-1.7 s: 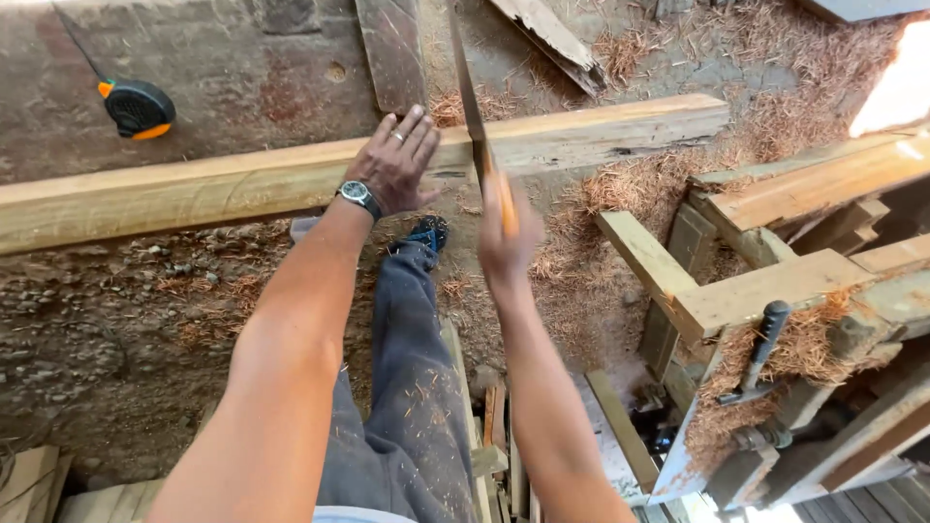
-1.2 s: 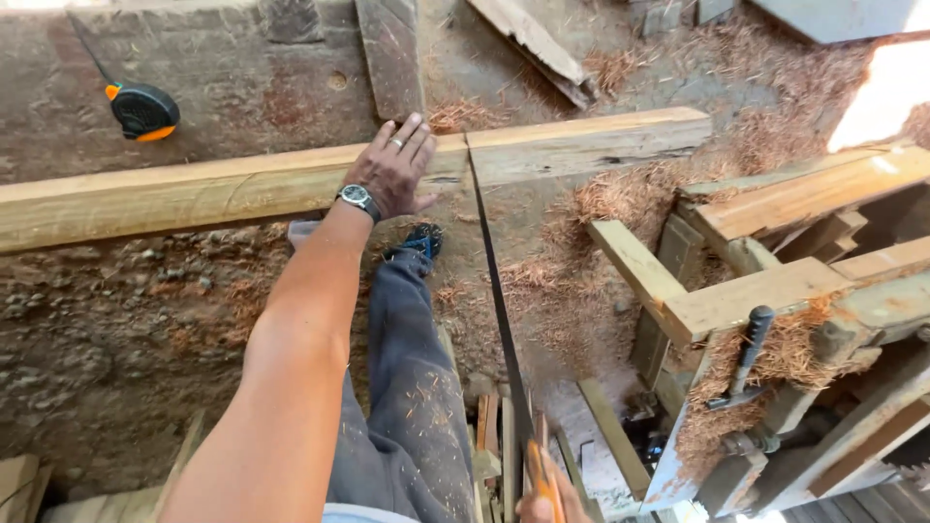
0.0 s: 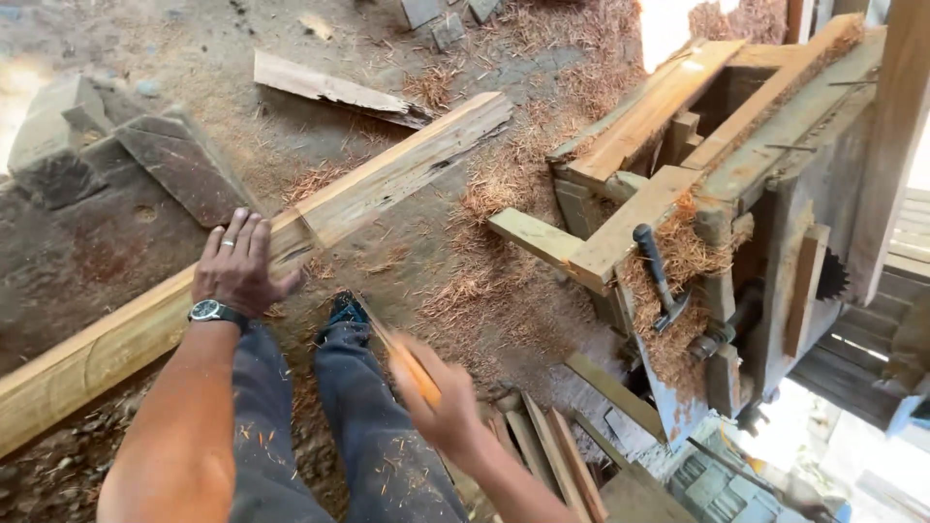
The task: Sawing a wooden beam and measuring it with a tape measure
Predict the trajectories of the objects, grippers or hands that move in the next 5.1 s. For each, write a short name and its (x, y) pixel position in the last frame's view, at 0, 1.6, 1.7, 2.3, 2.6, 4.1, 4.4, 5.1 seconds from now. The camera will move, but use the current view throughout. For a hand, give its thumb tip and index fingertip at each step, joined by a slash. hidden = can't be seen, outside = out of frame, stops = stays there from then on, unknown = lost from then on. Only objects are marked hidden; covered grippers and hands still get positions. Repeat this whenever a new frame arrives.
hand saw with orange handle: (381, 331) hidden (380, 307) (440, 370) (283, 191) (261, 178) (407, 345) (415, 369)
left hand: (303, 268)/(266, 222) (315, 267)/(279, 220) (320, 270)/(283, 220) (315, 264)/(278, 221) (322, 267)/(284, 222) (189, 268)/(185, 284) (178, 262)/(173, 269) (178, 274)/(178, 283)

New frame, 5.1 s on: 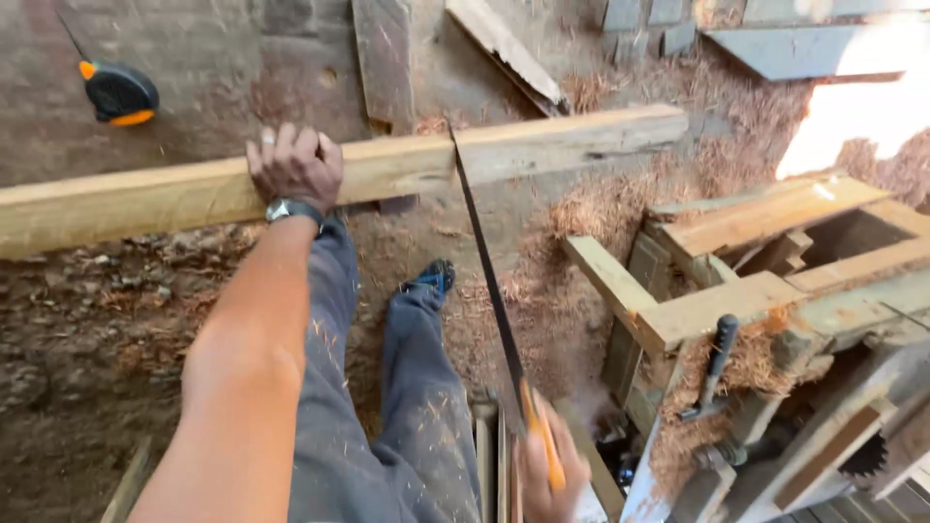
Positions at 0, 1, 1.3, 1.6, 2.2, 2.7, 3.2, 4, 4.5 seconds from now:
hand saw with orange handle: (504, 327) (452, 91) (494, 253) (466, 168) (490, 290) (492, 286) (448, 104) (478, 197) (444, 99)
right hand: (536, 416)/(534, 382) (471, 153)/(467, 150) (513, 347)/(517, 317) (497, 289)/(503, 261) (522, 374)/(520, 346) (524, 375)/(525, 343) (463, 161)/(467, 163) (502, 281)/(504, 255) (463, 173)/(465, 165)

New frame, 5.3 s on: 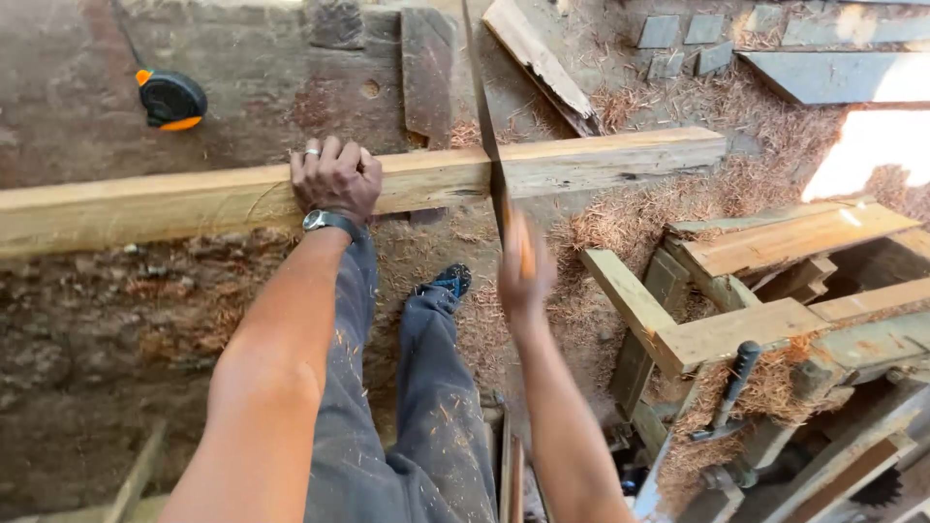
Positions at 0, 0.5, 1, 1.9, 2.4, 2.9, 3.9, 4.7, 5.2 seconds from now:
hand saw with orange handle: (494, 163) (524, 345) (512, 245) (515, 340) (520, 312) (486, 160) (483, 160) (465, 159) (479, 194)
right hand: (512, 248)/(505, 241) (543, 454)/(549, 422) (537, 355)/(537, 323) (545, 438)/(532, 426) (544, 411)/(545, 379) (502, 220)/(503, 214) (518, 194)/(508, 214) (492, 205)/(500, 209) (515, 262)/(507, 262)

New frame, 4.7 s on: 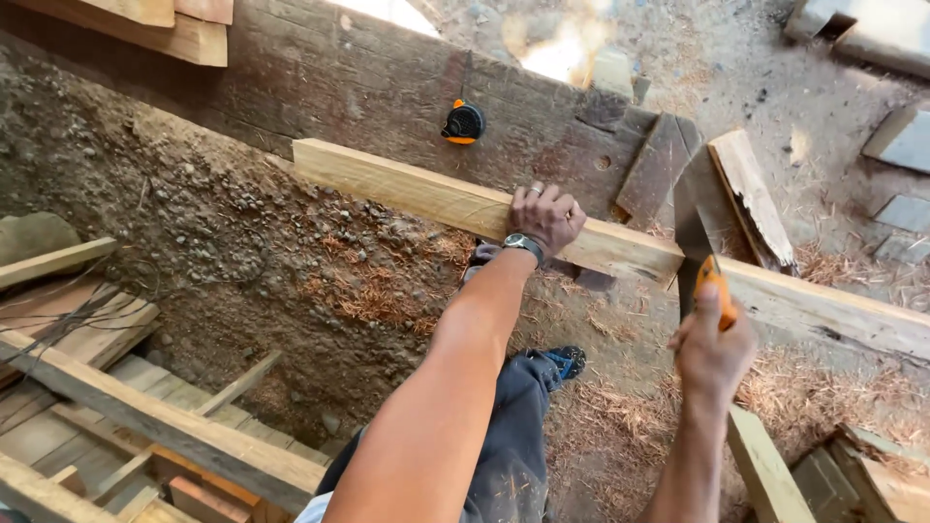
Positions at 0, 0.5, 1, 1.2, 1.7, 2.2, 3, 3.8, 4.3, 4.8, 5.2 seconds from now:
hand saw with orange handle: (695, 244) (691, 280) (700, 263) (704, 257) (653, 434) (694, 325) (690, 266) (670, 383) (715, 233) (674, 408) (694, 251)
left hand: (575, 202)/(570, 206) (580, 206)/(571, 213) (577, 203)/(565, 212) (575, 207)/(564, 215) (571, 206)/(564, 208) (577, 203)/(565, 212) (574, 201)/(561, 208) (573, 182)/(566, 185) (576, 193)/(566, 204) (573, 184)/(562, 197) (572, 191)/(560, 202)
right hand: (709, 292)/(704, 302) (701, 357)/(693, 353) unknown

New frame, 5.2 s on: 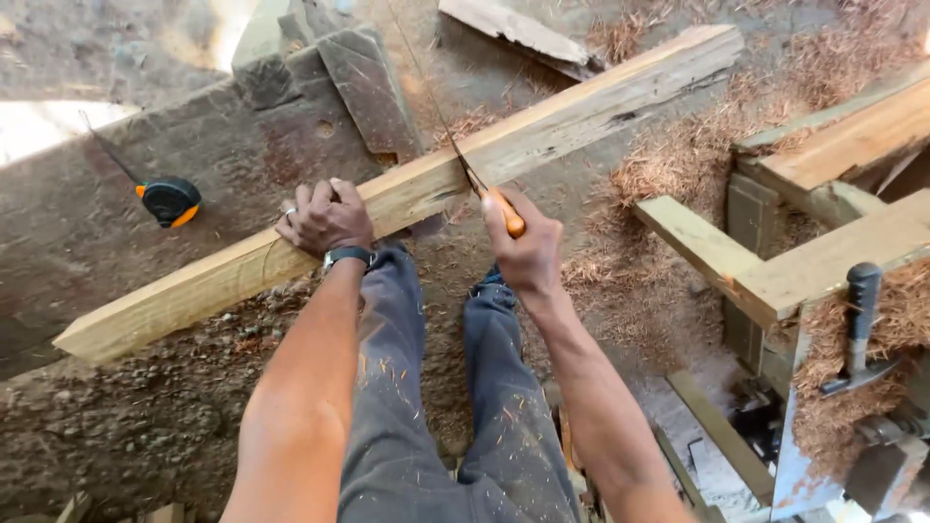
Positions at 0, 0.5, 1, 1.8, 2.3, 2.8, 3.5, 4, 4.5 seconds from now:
hand saw with orange handle: (458, 153) (491, 238) (464, 166) (437, 110) (488, 229) (460, 158) (449, 159) (449, 174) (434, 148)
left hand: (333, 178)/(334, 196) (327, 175)/(331, 193) (330, 175)/(332, 192) (327, 179)/(331, 196) (326, 178)/(332, 189) (330, 181)/(337, 199) (339, 183)/(337, 179) (316, 268)/(263, 231) (276, 267)/(252, 233)
right hand: (482, 211)/(487, 197) (508, 299)/(510, 271) (466, 216)/(481, 202) (433, 147)/(447, 142) (518, 306)/(527, 273) (471, 212)/(478, 192) (461, 164)/(474, 197) (484, 250)/(485, 218) (460, 229)/(470, 208)

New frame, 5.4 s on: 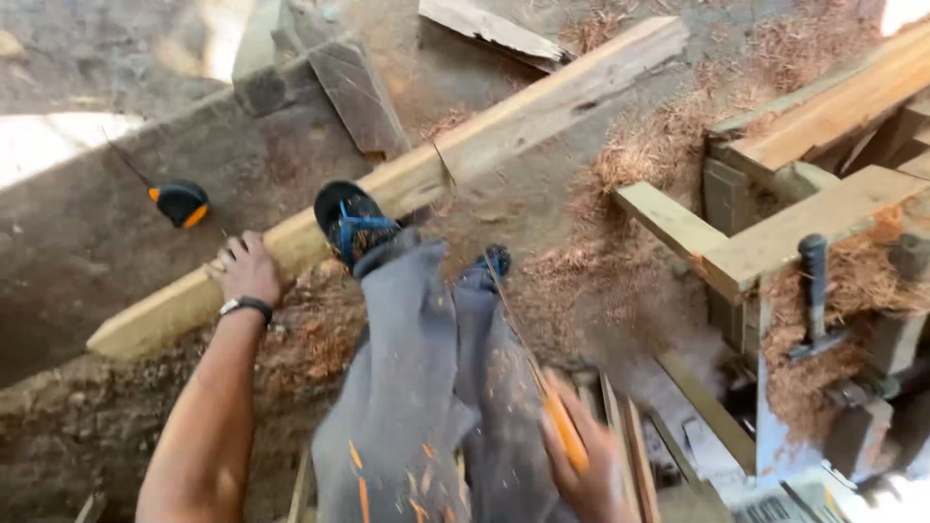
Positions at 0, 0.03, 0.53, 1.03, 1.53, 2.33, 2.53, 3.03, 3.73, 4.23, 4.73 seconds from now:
hand saw with orange handle: (516, 331) (527, 353) (515, 318) (456, 179) (507, 287) (534, 346) (433, 144) (478, 225) (432, 145) (483, 243) (526, 318)
left hand: (271, 265)/(253, 240) (270, 264)/(255, 240) (290, 281)/(250, 240) (295, 279)/(257, 239) (292, 278)/(259, 240) (303, 274)/(256, 237) (303, 278)/(259, 238) (280, 260)/(265, 234) (294, 273)/(266, 236) (300, 274)/(269, 239) (285, 267)/(264, 238)
right hand: (536, 418)/(544, 380) (540, 409)/(548, 373) (550, 421)/(554, 380) (477, 238)/(478, 212) (523, 351)/(529, 318) (565, 409)/(569, 377) (456, 196)/(458, 196) (527, 308)/(526, 292) (453, 189)/(466, 178) (529, 323)/(530, 307) (570, 405)/(571, 372)

